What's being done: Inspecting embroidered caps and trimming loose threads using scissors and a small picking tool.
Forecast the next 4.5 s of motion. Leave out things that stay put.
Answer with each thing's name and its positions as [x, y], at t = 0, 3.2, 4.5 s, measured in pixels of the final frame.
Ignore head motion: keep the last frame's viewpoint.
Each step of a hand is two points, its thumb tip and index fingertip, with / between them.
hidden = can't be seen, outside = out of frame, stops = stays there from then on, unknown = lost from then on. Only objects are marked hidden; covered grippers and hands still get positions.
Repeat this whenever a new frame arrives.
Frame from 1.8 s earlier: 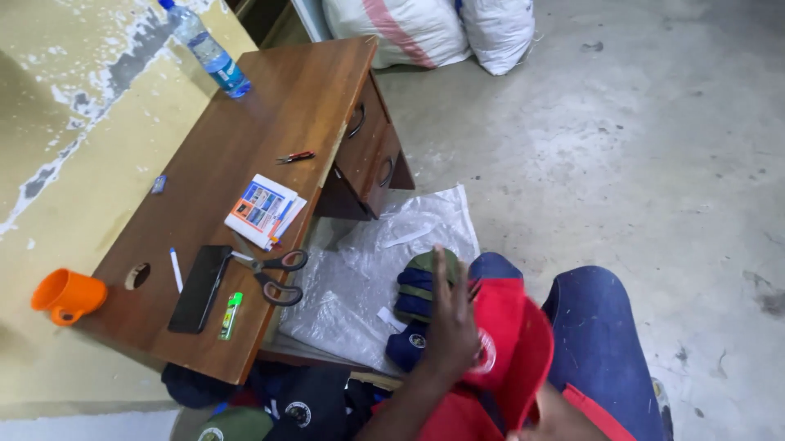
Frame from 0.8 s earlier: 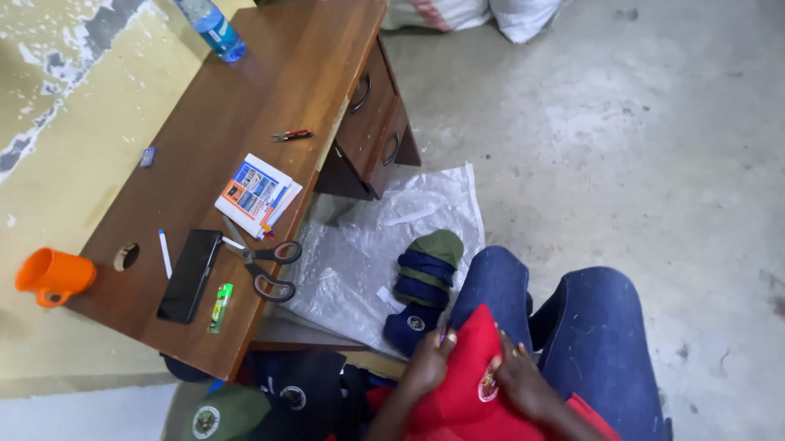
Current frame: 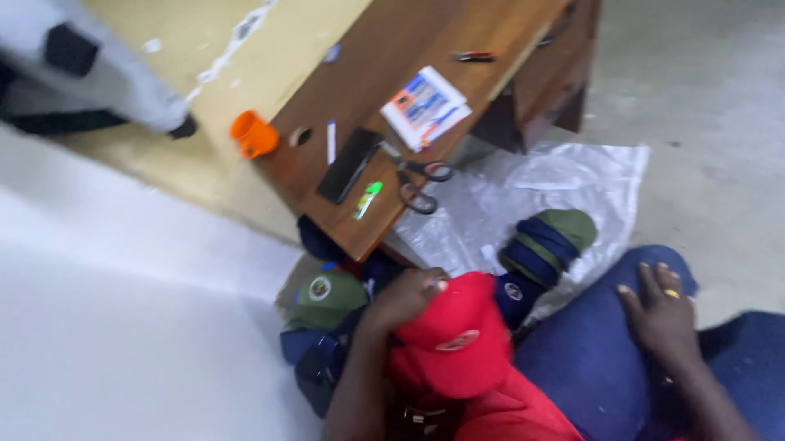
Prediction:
stack of navy and green caps: [535, 255] [450, 220] [553, 181]
green embroidered cap: [567, 228] [461, 215] [596, 227]
left hand: [437, 289]/[443, 286] [450, 212]/[426, 224] [539, 190]/[547, 192]
right hand: [619, 294]/[644, 268] [530, 207]/[525, 212] [605, 221]/[605, 210]

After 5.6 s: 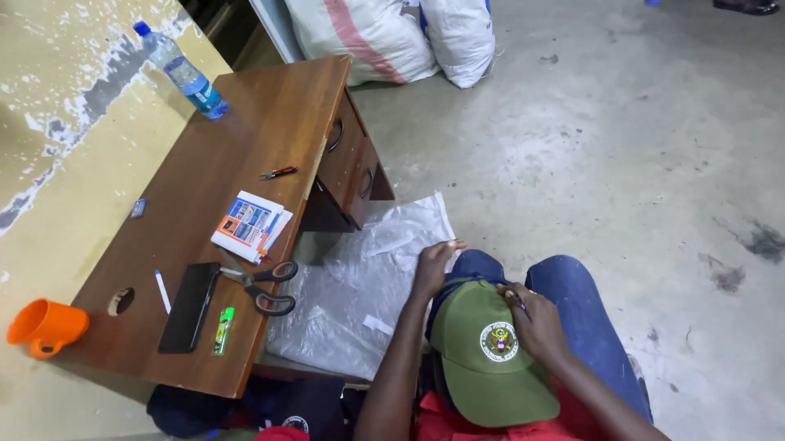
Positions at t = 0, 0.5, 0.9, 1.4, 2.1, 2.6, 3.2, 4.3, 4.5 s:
stack of navy and green caps: [444, 306] [522, 310] [469, 320] stops
green embroidered cap: [491, 349] [512, 374] [500, 392] [490, 367] [488, 372] [505, 367] [525, 352] [504, 358] [494, 362]
small purple thread snips: [520, 304] [556, 344] [539, 358] [538, 383] [457, 354] [408, 336] [444, 372] [479, 382] [488, 384]
left hand: [451, 248]/[463, 246] [479, 325]/[479, 301] [502, 362]/[513, 337] [518, 418]/[534, 382] [441, 322]/[450, 309] [429, 335]/[438, 311] [447, 376]/[439, 331] [477, 397]/[484, 363] [485, 396]/[492, 365]
right hand: [510, 292]/[501, 290] [549, 331]/[544, 313] [535, 350]/[528, 333] [524, 391]/[516, 331] outside/[486, 414] [562, 422]/[571, 367] outside/[544, 369] [557, 407]/[531, 375] [549, 401]/[509, 373]

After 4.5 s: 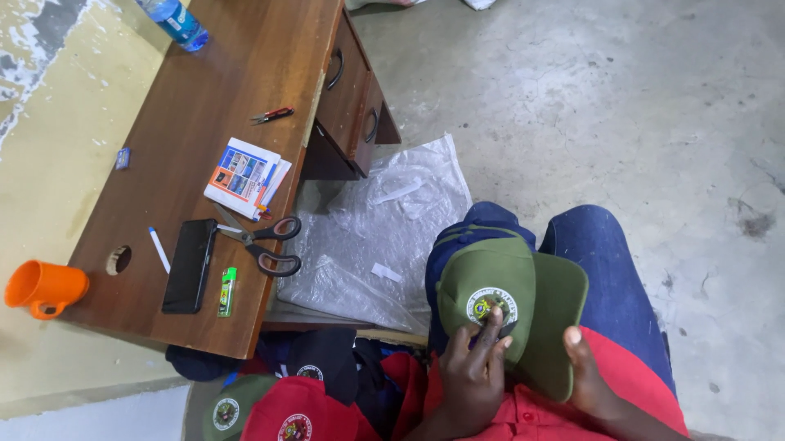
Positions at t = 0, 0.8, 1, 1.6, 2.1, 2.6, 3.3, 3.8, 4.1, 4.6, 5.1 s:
green embroidered cap: [509, 309] [529, 305] [532, 304] [533, 306] [533, 306] [533, 306] [524, 299] [519, 294] [520, 293] [522, 297] [523, 299]
small purple thread snips: [500, 332] [505, 334] [505, 331] [507, 329] [501, 328] [499, 336] [496, 325] [489, 321] [493, 321] [498, 325] [500, 324]
right hand: [572, 331]/[528, 315] [589, 342]/[545, 313] [590, 341]/[546, 307] [592, 343]/[549, 311] [589, 354]/[552, 310] [592, 350]/[555, 310] [568, 339]/[544, 301] [549, 341]/[542, 294] [549, 342]/[540, 297] [563, 339]/[549, 294] [564, 339]/[550, 292]

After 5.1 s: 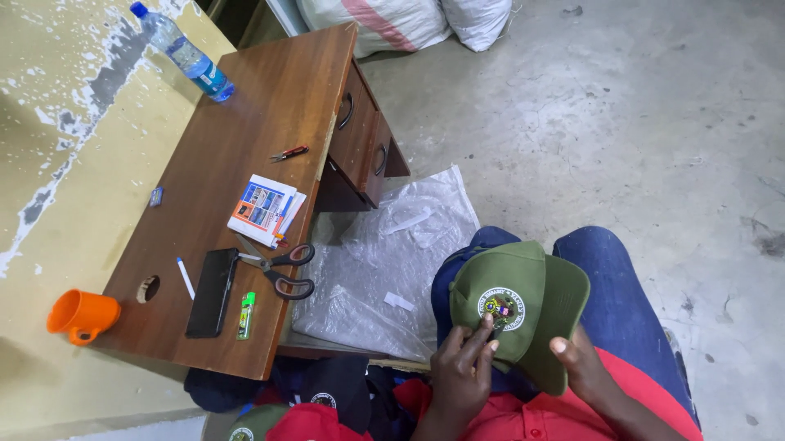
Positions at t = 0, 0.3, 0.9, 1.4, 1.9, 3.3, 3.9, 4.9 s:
small purple thread snips: [492, 331] [489, 330] [491, 329] [491, 332] [488, 328] [489, 327] [491, 326] [458, 320]
left hand: [489, 347]/[492, 319] [491, 345]/[490, 315] [488, 346]/[489, 317] [491, 347]/[491, 320] [492, 343]/[492, 318] [490, 338]/[488, 314] [490, 337]/[487, 312] [474, 334]/[477, 310]
right hand: [556, 343]/[542, 301] [552, 344]/[542, 302] [553, 344]/[541, 305] [554, 347]/[538, 303] [554, 348]/[542, 303] [560, 351]/[543, 308] [584, 342]/[545, 307] [555, 338]/[532, 295]

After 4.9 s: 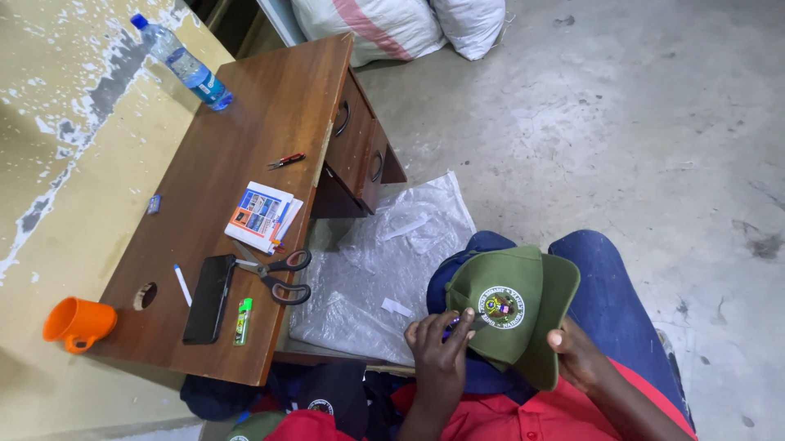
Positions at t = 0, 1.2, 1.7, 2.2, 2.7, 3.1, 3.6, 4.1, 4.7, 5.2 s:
small purple thread snips: [454, 322] [473, 320] [469, 325] [466, 324] [469, 328] [468, 326] [465, 327] [463, 328] [464, 327] [458, 326]
right hand: [550, 339]/[527, 298] [556, 334]/[529, 298] [552, 347]/[527, 304] [545, 349]/[527, 303] [545, 354]/[522, 307] [554, 364]/[527, 323] [554, 357]/[530, 312] [555, 350]/[530, 306] stops

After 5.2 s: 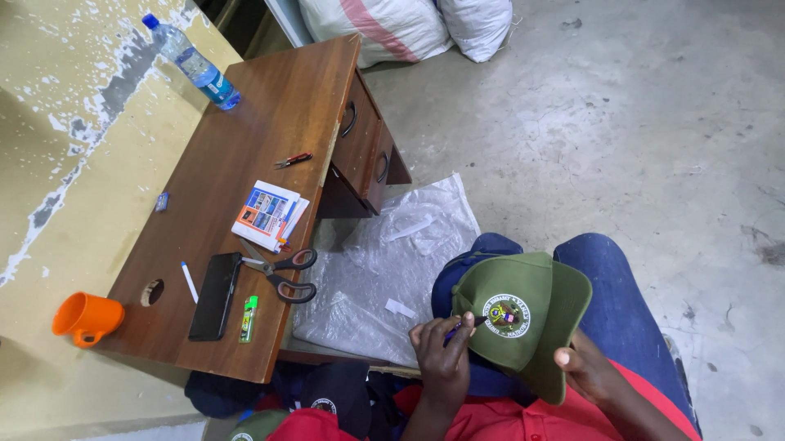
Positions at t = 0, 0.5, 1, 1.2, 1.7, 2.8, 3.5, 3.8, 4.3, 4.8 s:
small purple thread snips: [461, 328] [460, 319] [450, 311] [452, 312] [457, 317] [493, 332] [495, 333] [497, 326] [497, 330] [492, 332]
left hand: [470, 330]/[472, 314] [465, 334]/[472, 308] [457, 326]/[472, 309] [461, 329]/[476, 313] [465, 328]/[466, 306] [496, 343]/[489, 316] [497, 345]/[488, 322] [494, 338]/[490, 318] [497, 342]/[489, 317] [503, 349]/[506, 322]
right hand: [560, 355]/[538, 311] [551, 381]/[533, 332] [554, 383]/[537, 326] [552, 383]/[516, 345] [554, 383]/[517, 336] [549, 383]/[525, 326] [549, 387]/[525, 331] [542, 401]/[519, 326] [557, 381]/[534, 321] [557, 366]/[531, 313]

